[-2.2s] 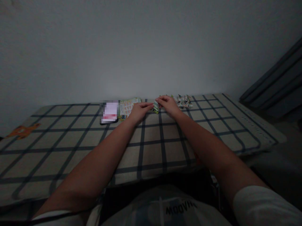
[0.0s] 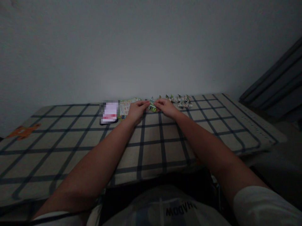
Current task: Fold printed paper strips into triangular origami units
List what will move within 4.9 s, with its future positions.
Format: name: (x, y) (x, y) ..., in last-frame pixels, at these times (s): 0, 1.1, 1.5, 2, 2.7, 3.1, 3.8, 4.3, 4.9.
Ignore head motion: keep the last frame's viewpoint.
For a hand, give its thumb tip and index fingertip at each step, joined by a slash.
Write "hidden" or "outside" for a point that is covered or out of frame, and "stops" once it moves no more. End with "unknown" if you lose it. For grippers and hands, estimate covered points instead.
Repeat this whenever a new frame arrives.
green and white printed paper strip: (152, 105) (150, 103) (152, 107) (155, 109) stops
left hand: (151, 103)/(150, 102) (149, 101)/(148, 101) (152, 104)/(150, 104) (153, 106)/(153, 105) (152, 107)/(151, 107) (154, 107)/(153, 108) (155, 107)/(153, 109) (156, 108)/(154, 109) (154, 105)/(152, 106)

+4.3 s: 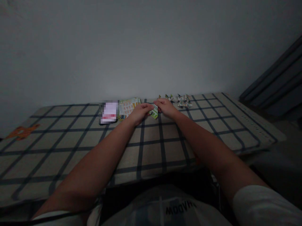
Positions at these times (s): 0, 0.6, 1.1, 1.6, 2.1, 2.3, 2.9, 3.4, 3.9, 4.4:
green and white printed paper strip: (154, 111) (153, 109) (152, 108) (150, 104) (149, 104) (151, 105) (152, 103) (152, 103) (154, 104) (152, 106)
left hand: (155, 108)/(154, 109) (153, 104)/(152, 106) (151, 103)/(150, 105) (149, 101)/(148, 103) (148, 100)/(146, 102) (150, 101)/(148, 103) (155, 106)/(150, 103) (151, 104)/(149, 106) (151, 105)/(150, 105) (151, 105)/(150, 109)
right hand: (152, 101)/(158, 108) (151, 102)/(157, 110) (149, 104)/(156, 110) (151, 103)/(156, 109) (150, 104)/(155, 107) (151, 105)/(154, 104) (152, 103)/(153, 104) (152, 103)/(154, 104) (153, 107)/(152, 107) (152, 107)/(153, 107)

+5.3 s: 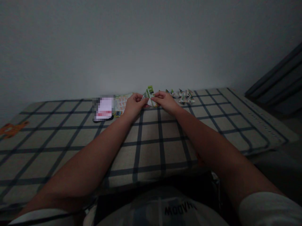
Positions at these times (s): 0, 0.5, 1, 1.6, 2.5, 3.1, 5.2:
left hand: (149, 98)/(143, 99) (153, 101)/(150, 100) (153, 100)/(150, 103) (153, 100)/(149, 103) (154, 101)/(152, 100) (146, 100)/(144, 102) (152, 100)/(149, 102)
right hand: (150, 99)/(154, 99) (152, 97)/(148, 93) (152, 98)/(147, 92) (153, 99)/(148, 92) (152, 100)/(149, 94) (150, 103)/(146, 95) (152, 98)/(154, 97)

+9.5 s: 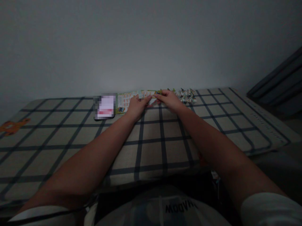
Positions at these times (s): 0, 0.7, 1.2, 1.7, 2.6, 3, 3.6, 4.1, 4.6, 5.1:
left hand: (153, 96)/(151, 96) (150, 93)/(150, 99) (152, 95)/(149, 99) (148, 92)/(148, 94) (142, 87)/(143, 94) (145, 87)/(142, 95) (146, 93)/(143, 92) (151, 97)/(147, 92) (149, 93)/(147, 94) (149, 92)/(147, 96)
right hand: (152, 95)/(155, 97) (152, 95)/(156, 98) (151, 95)/(157, 99) (152, 93)/(155, 97) (155, 88)/(157, 95) (156, 88)/(157, 94) (156, 91)/(157, 90) (157, 95)/(156, 90) (156, 94)/(155, 92) (156, 89)/(156, 91)

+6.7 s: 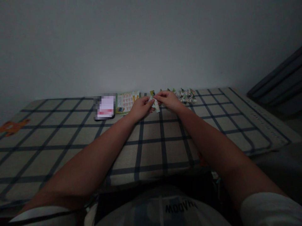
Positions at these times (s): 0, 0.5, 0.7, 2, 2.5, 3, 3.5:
green and white printed paper strip: (154, 102) (156, 104) (155, 104) (151, 98) (148, 96) stops
left hand: (156, 100)/(154, 105) (156, 101)/(152, 107) (156, 101)/(151, 106) (151, 96)/(146, 101) (150, 93)/(144, 99) unknown
right hand: (153, 96)/(155, 99) (153, 93)/(156, 98) (153, 92)/(156, 98) (152, 97)/(157, 104) (150, 98)/(155, 104) (150, 98)/(159, 104) (151, 99)/(157, 105)

